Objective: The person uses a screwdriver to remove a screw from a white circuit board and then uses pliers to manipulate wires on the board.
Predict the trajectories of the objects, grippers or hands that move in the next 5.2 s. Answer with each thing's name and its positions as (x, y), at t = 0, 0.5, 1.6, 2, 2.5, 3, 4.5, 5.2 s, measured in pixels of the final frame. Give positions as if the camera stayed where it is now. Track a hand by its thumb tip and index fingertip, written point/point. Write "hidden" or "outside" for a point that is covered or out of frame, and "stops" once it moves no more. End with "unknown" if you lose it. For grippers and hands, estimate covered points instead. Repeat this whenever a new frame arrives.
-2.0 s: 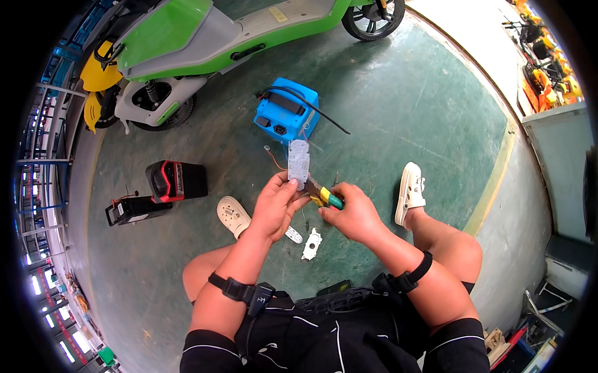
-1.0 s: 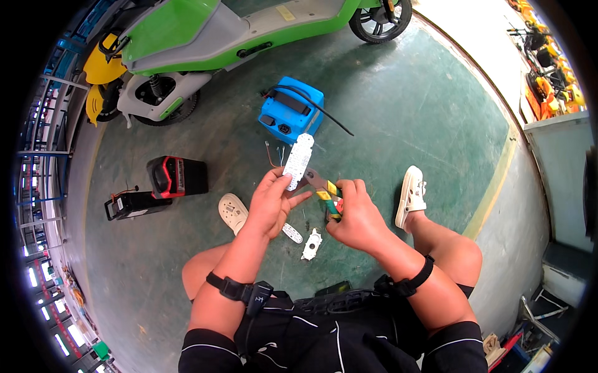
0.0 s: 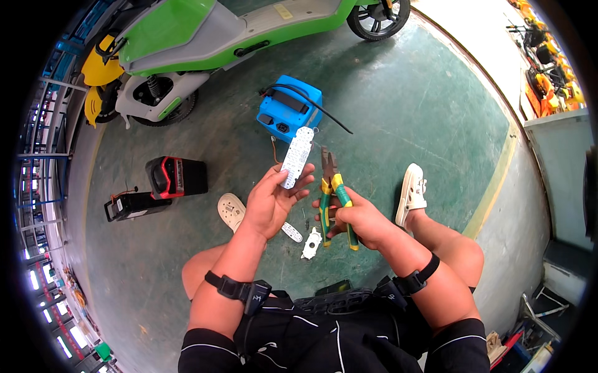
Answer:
white circuit board with wires: (297, 158) (307, 161) (325, 191) (322, 191) (309, 173) (321, 175) (321, 171) (326, 173)
green and yellow pliers: (333, 186) (340, 182) (368, 186) (364, 185) (354, 187) (342, 193) stops
left hand: (283, 171)/(296, 162) (291, 175)/(307, 164) (294, 204)/(320, 187) (289, 206)/(315, 188) (291, 192)/(296, 184) (313, 196)/(311, 185) (314, 193)/(312, 182) (323, 207)/(318, 190)
right hand: (337, 220)/(322, 190) (335, 210)/(332, 183) (351, 198)/(343, 187) (345, 201)/(340, 186) (346, 203)/(340, 187) (339, 217)/(330, 196) (338, 211)/(335, 189) (323, 208)/(324, 194)

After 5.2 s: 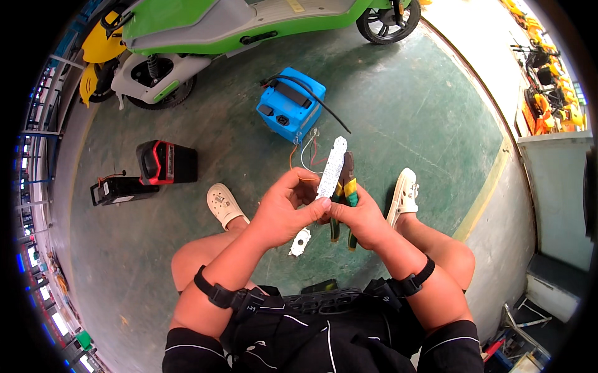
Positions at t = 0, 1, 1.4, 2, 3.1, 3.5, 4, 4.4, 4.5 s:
white circuit board with wires: (332, 169) (323, 169) (297, 182) (271, 184) (309, 157) (306, 156) (305, 153) (313, 168) (312, 170)
green and yellow pliers: (347, 189) (342, 184) (328, 193) (311, 190) (334, 173) (332, 174) (350, 162) (355, 166) (358, 167)
left hand: (327, 203)/(322, 185) (322, 202)/(311, 180) (317, 194)/(299, 158) (300, 181)/(296, 166) (314, 184)/(311, 191) (311, 183)/(311, 195) (307, 180)/(313, 194) (302, 190)/(321, 216) (300, 193)/(319, 222)
right hand: (324, 204)/(325, 191) (322, 196)/(326, 189) (322, 204)/(331, 164) (316, 219)/(322, 189) (323, 197)/(330, 209) (322, 196)/(328, 209) (337, 186)/(338, 197) (334, 202)/(329, 201) (334, 205)/(327, 199)

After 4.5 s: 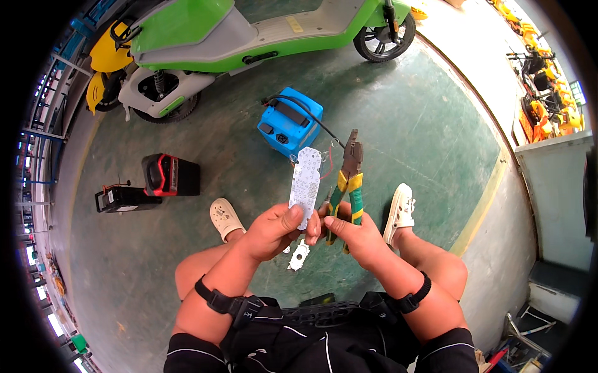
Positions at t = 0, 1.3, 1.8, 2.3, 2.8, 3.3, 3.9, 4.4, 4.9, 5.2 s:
white circuit board with wires: (305, 186) (235, 206) (284, 175) (293, 190) (306, 211) (309, 201) (315, 194) (316, 194) stops
green and yellow pliers: (349, 183) (333, 205) (348, 187) (340, 202) (352, 213) (344, 212) (339, 209) (340, 204) stops
left hand: (293, 206)/(312, 234) (234, 261)/(226, 279) (273, 187)/(285, 225) (292, 211)/(292, 208) (305, 214)/(302, 207) (310, 205)/(310, 197) (318, 199)/(312, 193) (319, 198)/(313, 194) (320, 195)/(314, 190) (324, 196)/(317, 190)
right hand: (327, 218)/(321, 213) (326, 246)/(321, 227) (333, 225)/(334, 218) (335, 244)/(332, 231) (349, 252)/(346, 244) (342, 252)/(340, 241) (336, 247)/(334, 234) (333, 243)/(332, 230) (334, 242)/(334, 227) (335, 239)/(337, 223)

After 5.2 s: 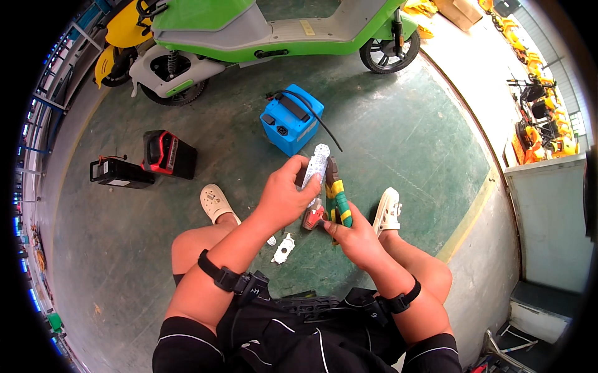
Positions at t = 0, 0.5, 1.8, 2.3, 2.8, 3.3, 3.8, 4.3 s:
green and yellow pliers: (335, 189) (334, 189) (330, 188) (329, 187) (332, 187) (330, 185) (333, 183) (349, 179)
right hand: (325, 223)/(328, 209) (323, 223)/(325, 211) (316, 222)/(319, 199) (317, 222)/(319, 197) (316, 220)/(322, 197) (314, 216)/(318, 201) (319, 210)/(320, 200) (332, 204)/(329, 196)

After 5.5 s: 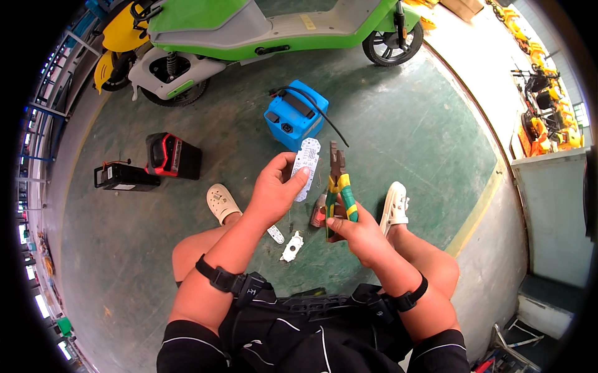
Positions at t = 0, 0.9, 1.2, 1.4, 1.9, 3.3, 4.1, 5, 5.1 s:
white circuit board with wires: (305, 169) (312, 150) (316, 161) (317, 159) (313, 164) stops
left hand: (308, 169)/(307, 160) (304, 158)/(309, 147) (313, 165)/(291, 132) (311, 163)/(282, 134) (306, 163)/(306, 153) (302, 166)/(301, 160) (312, 166)/(308, 154) (317, 173)/(312, 161) (317, 173)/(312, 161)
right hand: (328, 218)/(330, 204) (335, 214)/(335, 204) (330, 219)/(327, 201) (326, 217)/(323, 197) (318, 218)/(322, 193) (316, 216)/(324, 195) (317, 215)/(316, 203) stops

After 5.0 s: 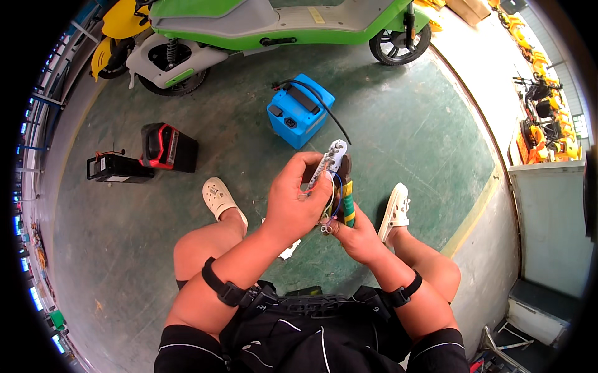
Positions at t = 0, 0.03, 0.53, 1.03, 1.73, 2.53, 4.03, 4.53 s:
white circuit board with wires: (326, 168) (326, 168) (326, 166) (323, 165) (315, 160) (330, 171) (330, 182) (328, 185)
green and yellow pliers: (346, 190) (346, 190) (346, 190) (343, 187) (343, 180) (372, 180) (384, 181) (372, 179)
left hand: (328, 174)/(322, 161) (328, 175)/(322, 161) (328, 173)/(324, 160) (324, 171)/(322, 160) (316, 165)/(313, 155) (329, 173)/(325, 158) (332, 168)/(332, 163) (339, 189)/(325, 161)
right hand: (324, 220)/(323, 206) (324, 220)/(323, 206) (324, 221)/(325, 201) (324, 217)/(324, 198) (327, 207)/(328, 195) (350, 209)/(349, 193) (361, 207)/(361, 189) (350, 208)/(349, 189)

